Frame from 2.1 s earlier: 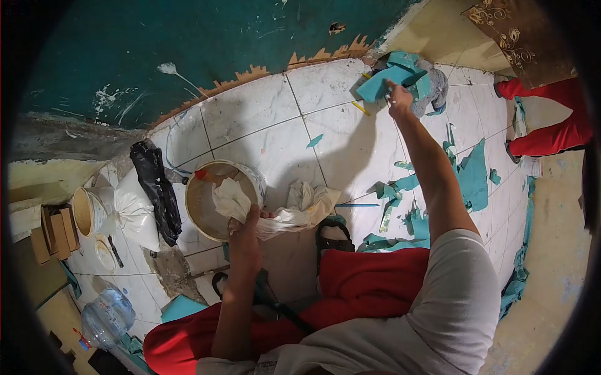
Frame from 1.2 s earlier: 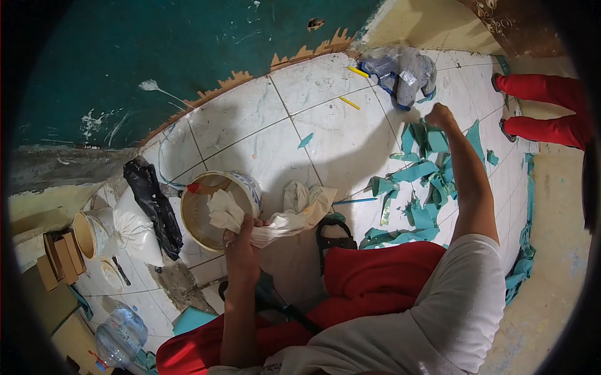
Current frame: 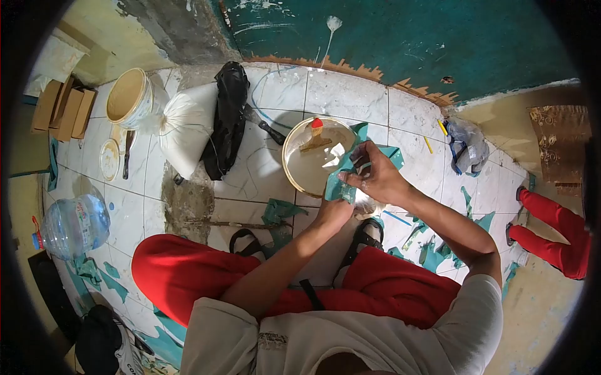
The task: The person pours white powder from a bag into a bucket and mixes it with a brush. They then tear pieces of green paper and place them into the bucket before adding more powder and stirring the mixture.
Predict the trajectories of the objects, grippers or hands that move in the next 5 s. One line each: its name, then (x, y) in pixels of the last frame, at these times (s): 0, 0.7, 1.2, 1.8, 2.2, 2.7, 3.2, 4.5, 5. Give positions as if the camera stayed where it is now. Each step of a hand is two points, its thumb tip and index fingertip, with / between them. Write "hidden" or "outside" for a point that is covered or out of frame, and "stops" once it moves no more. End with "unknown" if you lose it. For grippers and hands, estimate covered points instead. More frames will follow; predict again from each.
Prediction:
crumpled white sheet: (362, 202) (368, 201) (349, 193) (346, 194) (360, 199) (348, 200) (348, 201) (351, 198) (347, 197)
long torn green paper piece: (351, 167) (344, 164) (340, 165) (347, 150) (343, 160) (345, 156) (342, 166) (337, 167) (333, 169)
left hand: (354, 177)/(360, 173) (360, 181)/(359, 172) (361, 186)/(358, 183) (362, 192)/(362, 191) (355, 189)/(355, 187) (360, 197)/(356, 194) (361, 197)/(355, 188) (345, 189)/(353, 193) (343, 189)/(350, 192)
right hand: (343, 176)/(356, 159) (328, 174)/(336, 170) (330, 167)/(339, 167) (336, 167)/(347, 167) (331, 173)/(347, 170) (336, 178)/(345, 165) (336, 176)/(340, 165) (335, 170)/(342, 167) (329, 164)/(339, 164)

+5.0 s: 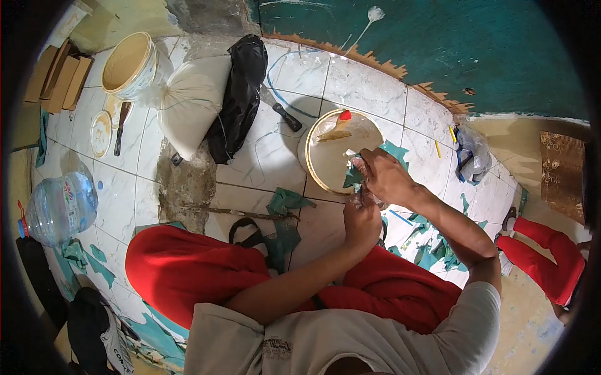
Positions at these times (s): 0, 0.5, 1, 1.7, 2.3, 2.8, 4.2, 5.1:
crumpled white sheet: (371, 198) (373, 198) (373, 199) (375, 197) (377, 200) (375, 201) (372, 196) (384, 199)
long torn green paper piece: (360, 167) (359, 170) (357, 167) (357, 171) (357, 173) (356, 172) (362, 170) (372, 160)
left hand: (368, 189)/(373, 192) (369, 189)/(374, 196) (367, 192)/(372, 198) (367, 187)/(373, 201) (367, 189)/(372, 200) (367, 193)/(371, 197) (382, 192)/(379, 188) (392, 204)/(385, 203)
right hand: (357, 162)/(365, 163) (358, 163)/(363, 163) (358, 169)/(366, 163) (359, 161)/(360, 159) (355, 164)/(363, 169) (359, 165)/(365, 162) (362, 168)/(368, 159) (369, 161)/(378, 136)

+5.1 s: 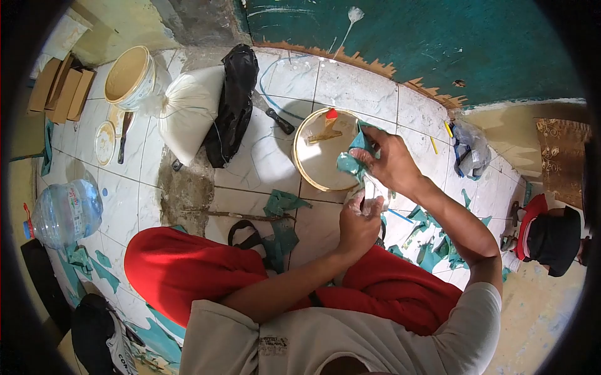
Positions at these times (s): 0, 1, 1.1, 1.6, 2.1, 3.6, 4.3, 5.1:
crumpled white sheet: (373, 192) (377, 181) (378, 181) (385, 180) (387, 178) (426, 186) (456, 186) (477, 74)
long torn green paper piece: (356, 153) (426, 110) (420, 113) (398, 131) stops
left hand: (381, 197)/(376, 197) (385, 199)/(379, 195) (386, 198)/(381, 192) (395, 198)/(390, 191) (394, 197)/(384, 193) (400, 196)/(401, 190) (410, 187)/(413, 173) (488, 51)/(483, 51)
right hand: (353, 155)/(362, 130) (448, 95)/(454, 82) (441, 101)/(448, 91) (430, 132)/(425, 129) (402, 192)/(404, 179) (453, 210)/(464, 210) (482, 204)/(494, 207) (524, 104)/(526, 114)

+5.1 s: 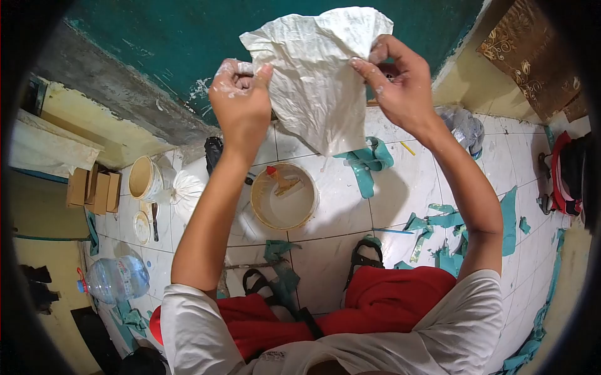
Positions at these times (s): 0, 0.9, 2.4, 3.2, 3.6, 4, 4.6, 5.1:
crumpled white sheet: (317, 77) (305, 98) (312, 116) stops
left hand: (270, 67)/(260, 76) (276, 65)/(273, 66) (292, 110)/(286, 107) (269, 218)/(268, 188) (250, 222)/(252, 196) (253, 223)/(242, 194) (253, 222)/(244, 208) (242, 235)/(239, 228)
right hand: (354, 63)/(371, 67) (317, 60)/(326, 62) (334, 94)/(341, 86) (287, 186)/(276, 166) (269, 213)/(250, 195) (273, 209)/(256, 195) (271, 178)/(261, 169) (269, 187)/(263, 181)

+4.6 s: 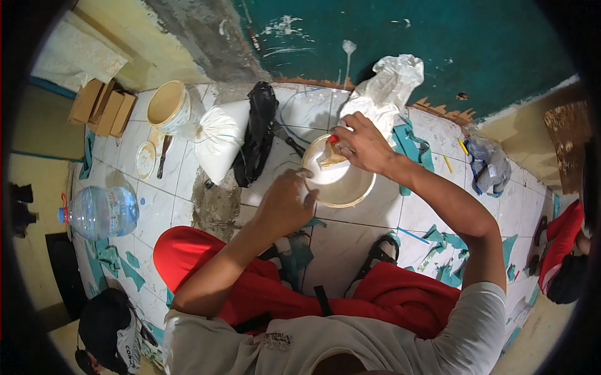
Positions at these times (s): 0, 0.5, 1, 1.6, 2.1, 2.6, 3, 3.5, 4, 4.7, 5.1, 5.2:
paintbrush with red-tipped handle: (332, 155) (332, 155) (332, 155) (332, 155) (332, 155) (332, 155) (332, 155) (332, 155) (332, 155) (330, 167) (335, 185) (337, 178)
left hand: (314, 191)/(306, 172) (303, 203)/(297, 193) (277, 217)/(268, 197) (276, 233)/(273, 218) (334, 242)/(333, 231) (322, 214)/(320, 201) (331, 209)/(329, 200) (336, 201)/(334, 196) (319, 193)/(314, 182) (297, 209)/(288, 192) (300, 211)/(291, 197) (301, 211)/(292, 197)
right hand: (344, 149)/(337, 135) (350, 159)/(345, 150) (327, 157)/(322, 154) (313, 158)/(308, 151) (346, 163)/(347, 155) (415, 202)/(415, 198) (419, 211)/(419, 209) (413, 207)/(412, 207) (396, 158)/(396, 147) (346, 171)/(342, 163) (345, 179)/(341, 172) (347, 173)/(345, 167)

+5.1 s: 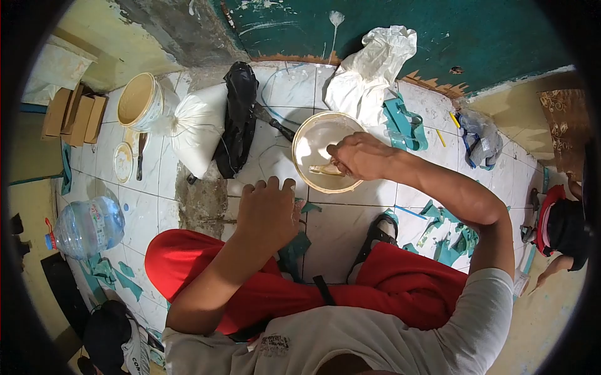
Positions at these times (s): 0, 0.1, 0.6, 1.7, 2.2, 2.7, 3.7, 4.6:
paintbrush with red-tipped handle: (329, 168) (332, 161) (325, 159) (332, 140) stops
left hand: (299, 204)/(287, 189) (299, 205)/(287, 189) (303, 205)/(290, 190) (304, 205)/(291, 191) (315, 221)/(299, 200) (319, 253)/(296, 229) (218, 342)/(208, 316) (221, 339)/(208, 314)
right hand: (343, 162)/(337, 155) (345, 156)/(341, 150) (338, 157)/(335, 151) (383, 110)/(377, 112) (384, 125)/(372, 116) (355, 123)/(346, 120) (330, 134)/(324, 133) (256, 228)/(245, 222)

